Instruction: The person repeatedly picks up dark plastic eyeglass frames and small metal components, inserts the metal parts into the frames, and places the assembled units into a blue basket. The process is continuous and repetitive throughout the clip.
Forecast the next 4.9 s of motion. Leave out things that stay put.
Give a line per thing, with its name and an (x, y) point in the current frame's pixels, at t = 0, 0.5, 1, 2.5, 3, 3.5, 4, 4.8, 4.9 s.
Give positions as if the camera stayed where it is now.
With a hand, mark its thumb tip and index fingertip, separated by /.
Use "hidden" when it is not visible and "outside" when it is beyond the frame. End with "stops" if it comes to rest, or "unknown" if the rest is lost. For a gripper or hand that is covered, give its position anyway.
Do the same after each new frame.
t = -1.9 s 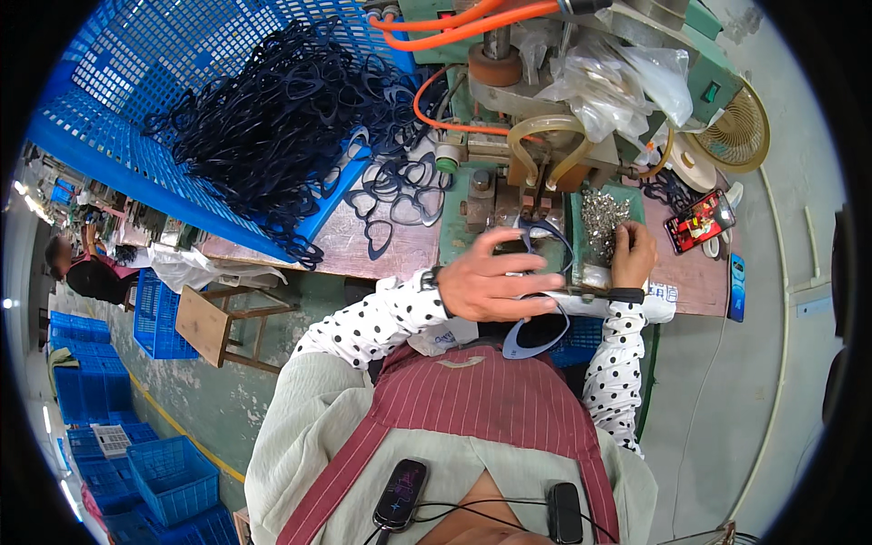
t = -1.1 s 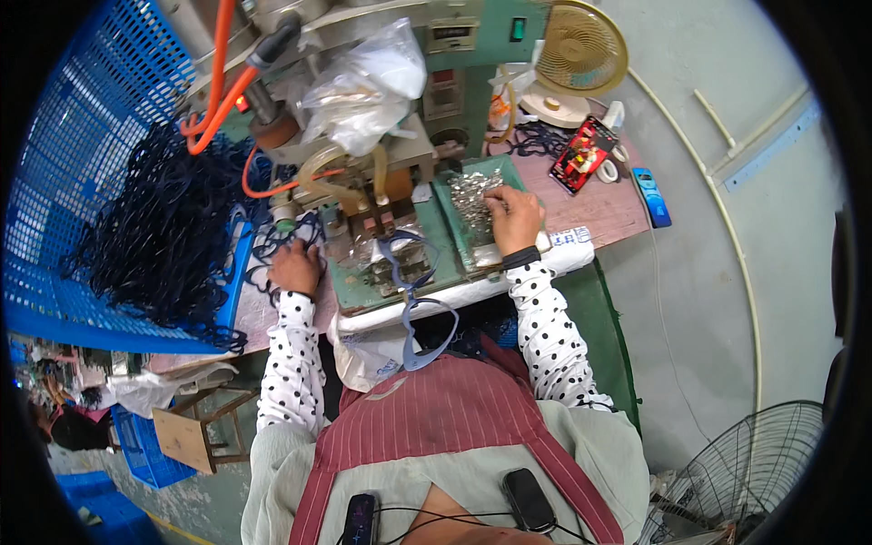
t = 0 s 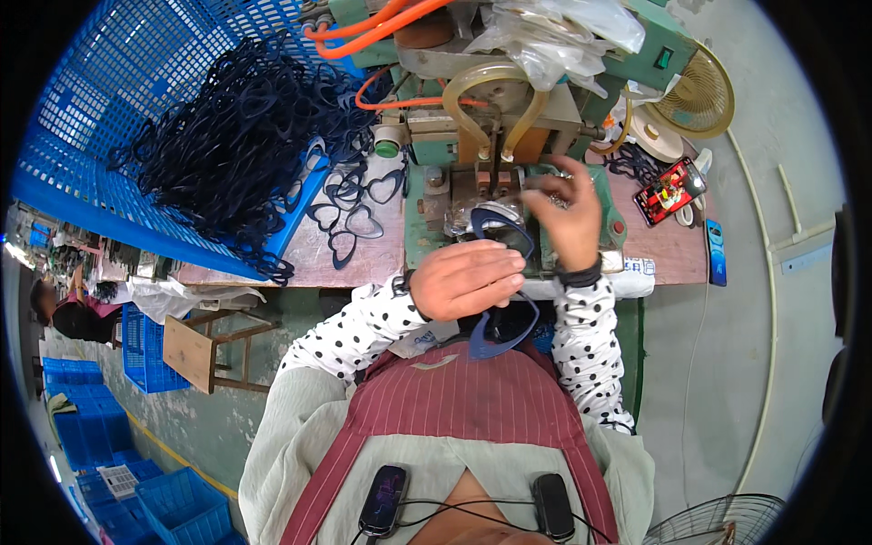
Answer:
dark blue heart-shaped eyeglass frame: (353, 208) (353, 208) (348, 208) (505, 284) (501, 276) (512, 270) (512, 270) hidden hidden
dark blue heart-shaped eyeglass frame: (332, 232) (332, 232) (332, 232) (332, 232) (332, 232) (332, 232) (326, 211) (493, 307) (495, 308)
left hand: (507, 299)/(519, 275) (510, 296)/(523, 268) (362, 214)/(366, 202) (504, 296)/(525, 287) (502, 288)/(524, 279) (355, 284)/(342, 262) (330, 212)/(328, 212) (501, 318)/(514, 297) (500, 320)/(514, 302)
right hand: (526, 195)/(549, 161) (570, 221)/(576, 214) (574, 210)/(581, 207) (521, 193)/(543, 165) (575, 221)/(585, 212) (594, 209)/(595, 203) (578, 203)/(582, 196) (490, 205)/(513, 174) (491, 205)/(514, 174)

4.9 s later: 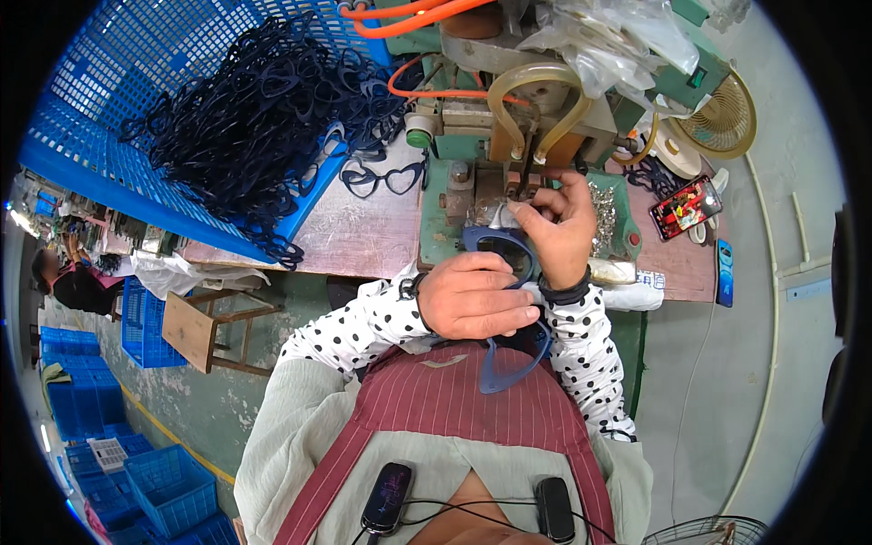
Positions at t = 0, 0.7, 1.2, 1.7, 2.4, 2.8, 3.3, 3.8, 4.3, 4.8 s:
dark blue heart-shaped eyeglass frame: (508, 309) (522, 278) (522, 275) (522, 275) (512, 276) hidden hidden hidden hidden hidden
dark blue heart-shaped eyeglass frame: (381, 178) (381, 178) (380, 178) (354, 168) (443, 242) (435, 220) (422, 146) (456, 240) (520, 281) (520, 280)
left hand: (516, 322)/(532, 305) (524, 290)/(547, 285) (373, 167)/(363, 180) (364, 168)/(358, 169) (450, 241)/(469, 222) (445, 196)/(456, 181) (423, 146)/(437, 138) (470, 218)/(483, 199) (521, 293)/(546, 277) (463, 223)/(465, 190)
right hand: (514, 206)/(539, 176) (590, 220)/(595, 219) (605, 215)/(611, 210) (595, 214)/(597, 209) (515, 207)/(539, 179) (509, 205)/(532, 175) (517, 203)/(544, 166) (518, 200)/(550, 162) (593, 211)/(609, 194) (606, 221)/(611, 217)

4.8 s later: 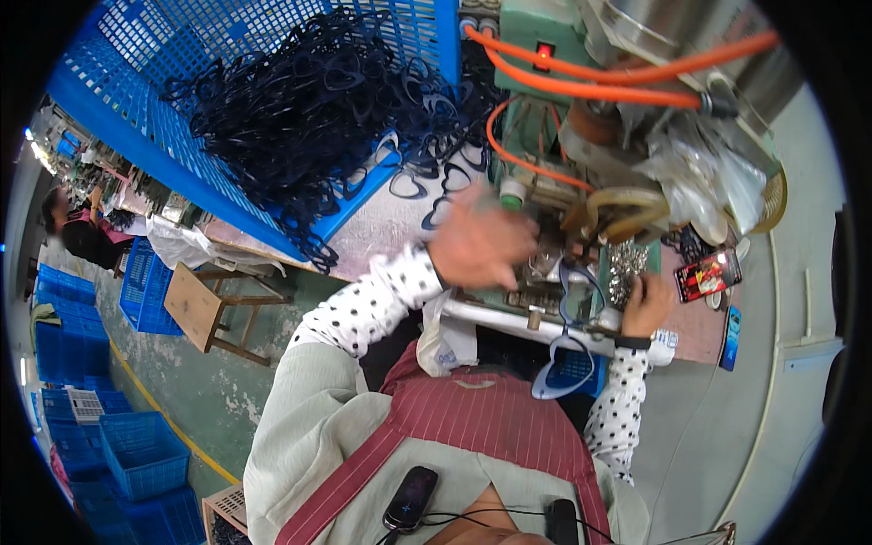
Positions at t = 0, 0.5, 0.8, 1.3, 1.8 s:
dark blue heart-shaped eyeglass frame: hidden hidden (407, 162) (369, 157) (506, 205)
left hand: (513, 263)/(520, 232) (415, 139)/(410, 127) (413, 181)/(413, 171) (377, 171)/(379, 171) (506, 215)/(517, 204)
right hand: (635, 278)/(640, 275) (631, 279)/(634, 279) (632, 270)/(635, 270) (572, 270)/(591, 246) (564, 258)/(595, 230)

